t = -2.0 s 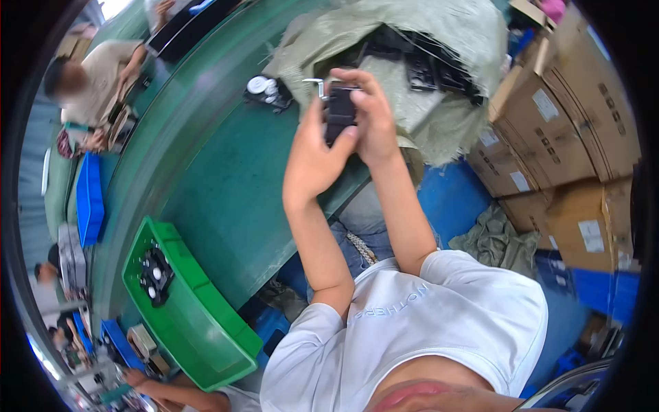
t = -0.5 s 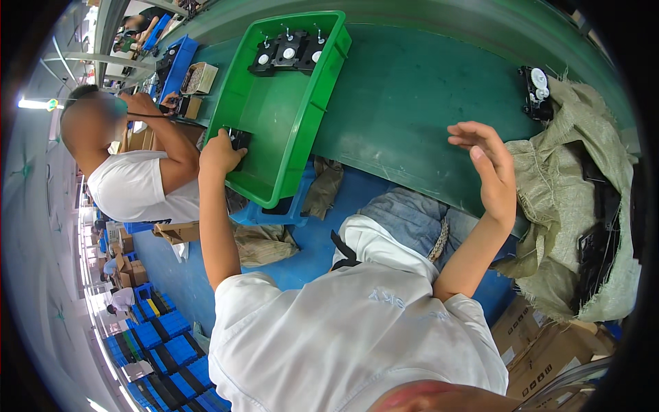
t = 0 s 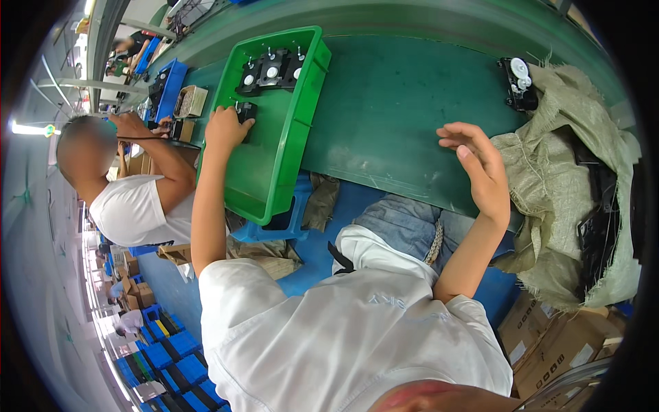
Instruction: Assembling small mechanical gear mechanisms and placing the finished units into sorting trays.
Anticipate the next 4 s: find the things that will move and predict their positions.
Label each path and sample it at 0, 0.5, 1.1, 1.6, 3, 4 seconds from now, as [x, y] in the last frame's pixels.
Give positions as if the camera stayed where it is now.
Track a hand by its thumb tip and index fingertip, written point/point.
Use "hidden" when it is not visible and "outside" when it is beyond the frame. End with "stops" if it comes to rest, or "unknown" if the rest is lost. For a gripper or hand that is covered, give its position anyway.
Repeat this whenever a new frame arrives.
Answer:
black gearbox with metal crank: [245, 112] [234, 157] [231, 164] [228, 172] stops
left hand: [247, 123]/[231, 119] [233, 160]/[222, 153] [241, 135]/[235, 135] [476, 251]/[481, 250] [475, 278]/[475, 274] [473, 278]/[475, 275]

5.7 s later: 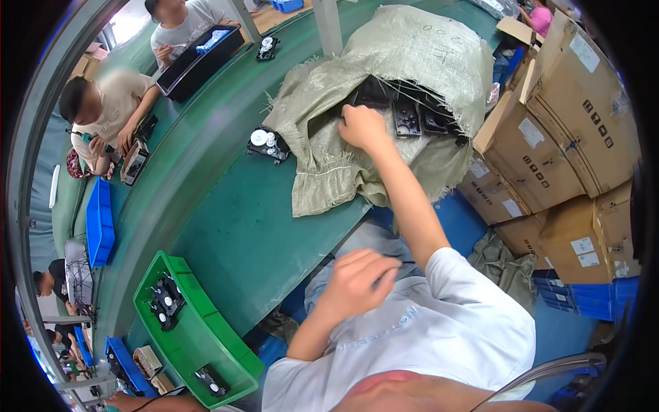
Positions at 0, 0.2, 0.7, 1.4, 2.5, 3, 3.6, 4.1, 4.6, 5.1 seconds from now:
black mechanism with white gears and crank: [268, 47] [268, 47] [268, 47] [238, 72] [263, 197] [254, 195] [255, 197] [258, 196] [262, 189] [272, 183]
black plastic gearbox cover: [348, 105] [349, 112] [351, 126] [386, 110] [300, 170] [291, 172] stops
left hand: [391, 265]/[396, 259] [255, 195]/[260, 186] [222, 78]/[228, 80] [211, 73]/[216, 73] [269, 172]/[253, 164] [268, 177]/[252, 172] [274, 177]/[255, 172] [283, 174]/[259, 174] [280, 174]/[260, 173] [287, 173]/[265, 169]
right hand: [345, 122]/[350, 116] [348, 128]/[359, 136] [368, 143]/[365, 161] [410, 144]/[393, 122] [315, 180]/[291, 159] [310, 188]/[286, 156] [312, 192]/[293, 144] [314, 188]/[297, 144] [311, 187]/[294, 150] [311, 188]/[294, 149]

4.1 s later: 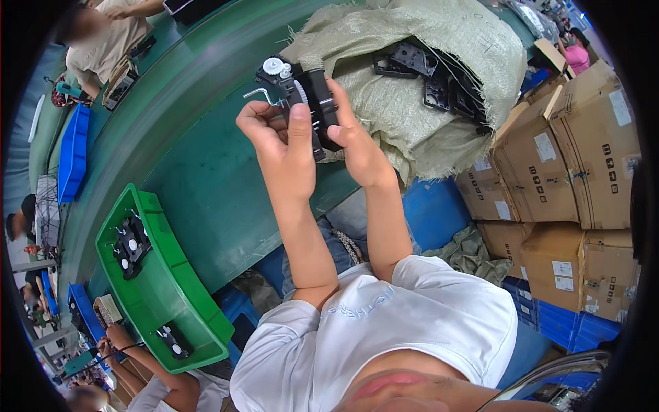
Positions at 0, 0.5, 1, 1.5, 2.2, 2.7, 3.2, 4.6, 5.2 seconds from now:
black mechanism with white gears and crank: [297, 113] [304, 106] [311, 106] [304, 102] [151, 319] [181, 322] [184, 328] [183, 339] hidden
black plastic gearbox cover: [322, 109] [320, 106] [324, 106] [318, 104] [160, 305] [187, 317] [190, 325] [190, 336] hidden
left hand: [305, 106]/[270, 103] [300, 106]/[270, 103] [307, 107]/[277, 99] [328, 129]/[305, 105] [177, 322]/[142, 295] [193, 330]/[168, 318] [193, 332]/[178, 335] [420, 119]/[420, 113] [324, 118]/[353, 120]
right hand: [333, 132]/[321, 80] [330, 130]/[314, 85] [330, 131]/[315, 85] [346, 115]/[336, 64] [346, 91]/[321, 74] [349, 92]/[325, 77] [347, 95]/[323, 84] [419, 112]/[373, 83] [358, 123]/[308, 108]

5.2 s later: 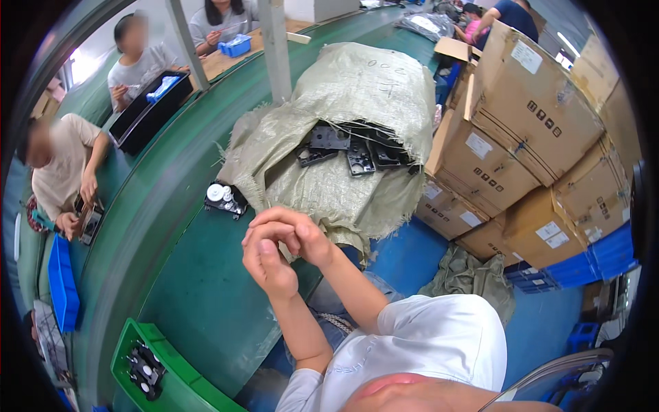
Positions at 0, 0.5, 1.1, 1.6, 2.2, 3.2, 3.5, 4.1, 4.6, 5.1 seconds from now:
left hand: [266, 237]/[291, 227] [274, 236]/[309, 224] [268, 226]/[308, 218] [267, 223]/[308, 222] [272, 226]/[311, 230] [266, 230]/[303, 230] [267, 213]/[273, 214] [296, 235]/[281, 235] [294, 232]/[284, 242] [298, 234]/[292, 234]
right hand: [296, 228]/[254, 227] [293, 259]/[250, 249] [283, 248]/[258, 244] [278, 239]/[274, 231] [287, 247]/[260, 241] [283, 247]/[263, 244] [308, 207]/[301, 194] [311, 221]/[308, 211] [306, 216]/[300, 207] [306, 212]/[299, 204]

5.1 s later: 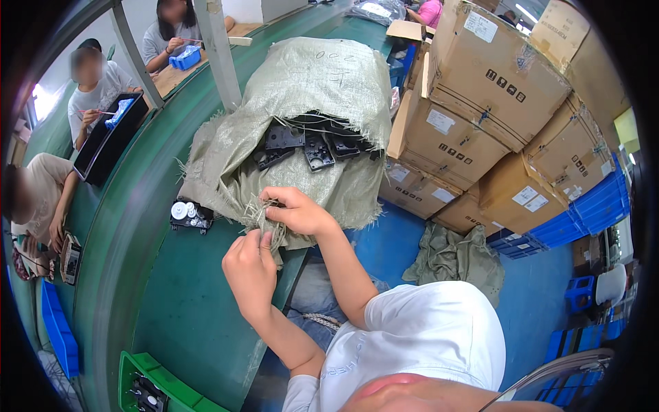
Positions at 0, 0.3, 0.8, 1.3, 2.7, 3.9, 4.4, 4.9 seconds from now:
left hand: [264, 239]/[259, 240] [265, 241]/[261, 234] [222, 237]/[223, 235] [223, 239]/[231, 238] [240, 236]/[244, 245] [253, 235]/[258, 246] stops
right hand: [270, 215]/[263, 209] [267, 211]/[262, 206] [264, 209]/[261, 203] [266, 246]/[256, 235] [251, 253]/[246, 246] [263, 248]/[262, 247] [264, 245]/[261, 243] [285, 199]/[280, 194]

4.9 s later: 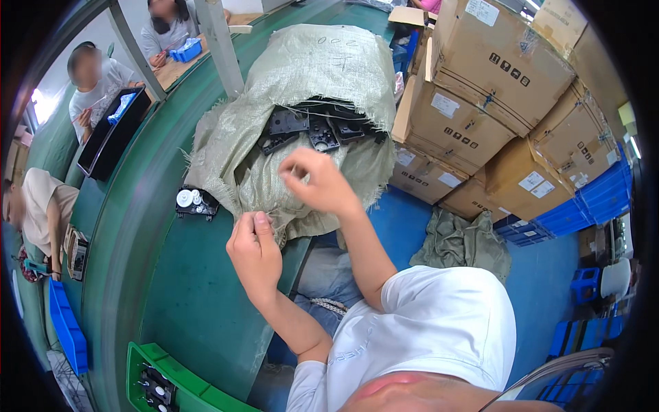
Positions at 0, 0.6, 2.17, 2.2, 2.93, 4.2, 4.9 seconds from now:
black plastic gearbox cover: [322, 134] [319, 142] [279, 157] [278, 155] [248, 202] [236, 183] [240, 200]
black mechanism with white gears and crank: [242, 40] [242, 40] [242, 40] [242, 40] [242, 40] [242, 40] [135, 165]
left hand: [263, 217]/[267, 224] [270, 217]/[271, 227] [267, 218]/[267, 224] [268, 218]/[266, 222] [257, 216]/[250, 215] [120, 168]/[122, 169] [115, 180]/[117, 182]
right hand: [291, 182]/[286, 177] [323, 165]/[320, 156] [302, 160]/[299, 170] [303, 159]/[298, 169] [275, 191]/[254, 181] [263, 206]/[232, 214] [253, 195]/[227, 206]

